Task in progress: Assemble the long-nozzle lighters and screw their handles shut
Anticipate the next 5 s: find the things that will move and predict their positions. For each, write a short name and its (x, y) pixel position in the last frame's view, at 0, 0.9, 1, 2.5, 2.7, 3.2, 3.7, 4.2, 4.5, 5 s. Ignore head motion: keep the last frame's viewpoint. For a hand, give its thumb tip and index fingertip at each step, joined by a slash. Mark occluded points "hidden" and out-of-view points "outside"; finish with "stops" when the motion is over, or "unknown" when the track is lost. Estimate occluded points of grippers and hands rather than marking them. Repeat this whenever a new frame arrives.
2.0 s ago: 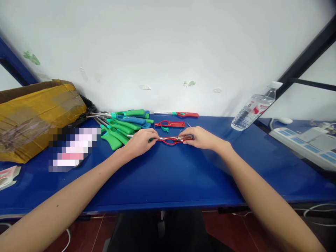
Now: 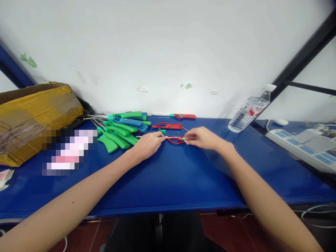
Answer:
small green lighter trigger: (162, 131) (162, 131) (162, 131) (169, 137) (170, 137) stops
left hand: (161, 141)/(167, 140) (163, 142)/(165, 137) (163, 142)/(166, 137) (165, 139)/(166, 137) (168, 139)/(169, 138) (168, 142)/(170, 140) (170, 138)/(173, 138) (171, 134)/(169, 143) (173, 139)/(173, 136) (173, 144)/(172, 139)
right hand: (188, 143)/(184, 140) (184, 146)/(180, 137) (184, 146)/(179, 138) (182, 143)/(182, 144) (182, 143)/(182, 143) (182, 143)/(182, 143) (179, 143)/(178, 138) (174, 141)/(172, 139) (174, 142)/(175, 140) (175, 143)/(172, 141)

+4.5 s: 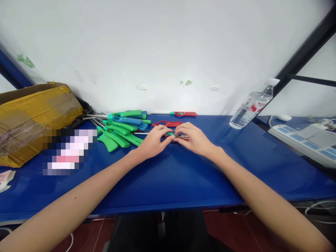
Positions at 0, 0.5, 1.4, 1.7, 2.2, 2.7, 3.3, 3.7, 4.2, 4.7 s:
right hand: (174, 140)/(175, 138) (175, 141)/(172, 139) (183, 140)/(183, 141) (183, 139)/(183, 140) (183, 138)/(183, 140) (182, 139)/(181, 140) stops

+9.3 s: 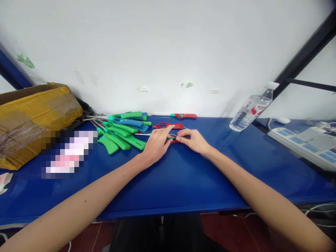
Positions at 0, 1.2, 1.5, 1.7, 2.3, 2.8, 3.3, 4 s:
left hand: (170, 140)/(175, 126) (170, 143)/(173, 144) (171, 142)/(172, 144) (168, 141)/(172, 136) (168, 143)/(172, 138) (166, 142)/(173, 133) (164, 143)/(167, 135) (164, 140)/(167, 137)

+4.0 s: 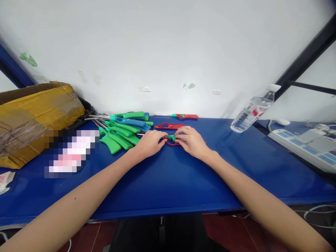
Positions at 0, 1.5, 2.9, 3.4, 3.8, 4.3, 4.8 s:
left hand: (165, 140)/(169, 138) (165, 141)/(170, 140) (173, 145)/(175, 142) (172, 144)/(176, 141) stops
right hand: (176, 140)/(173, 141) (176, 143)/(174, 145) (184, 145)/(182, 147) (184, 143)/(181, 139) (184, 145)/(181, 142) (185, 143)/(182, 138) (184, 145)/(178, 142)

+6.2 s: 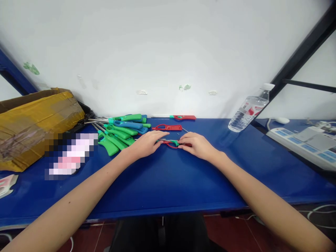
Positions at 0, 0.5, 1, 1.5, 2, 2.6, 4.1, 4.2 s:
open red long-nozzle lighter body: (173, 144) (174, 144) (175, 143) (175, 143) (176, 143) (177, 142) stops
left hand: (161, 141)/(169, 135) (160, 141)/(165, 140) (161, 142)/(166, 141) (162, 141)/(165, 142) (168, 146)/(171, 142) (174, 150)/(177, 143) stops
right hand: (179, 146)/(177, 145) (181, 146)/(179, 145) (182, 146)/(181, 145) (182, 146)/(181, 145) (182, 146)/(180, 144) (182, 145)/(177, 134) (186, 143)/(183, 143) (186, 143)/(183, 143)

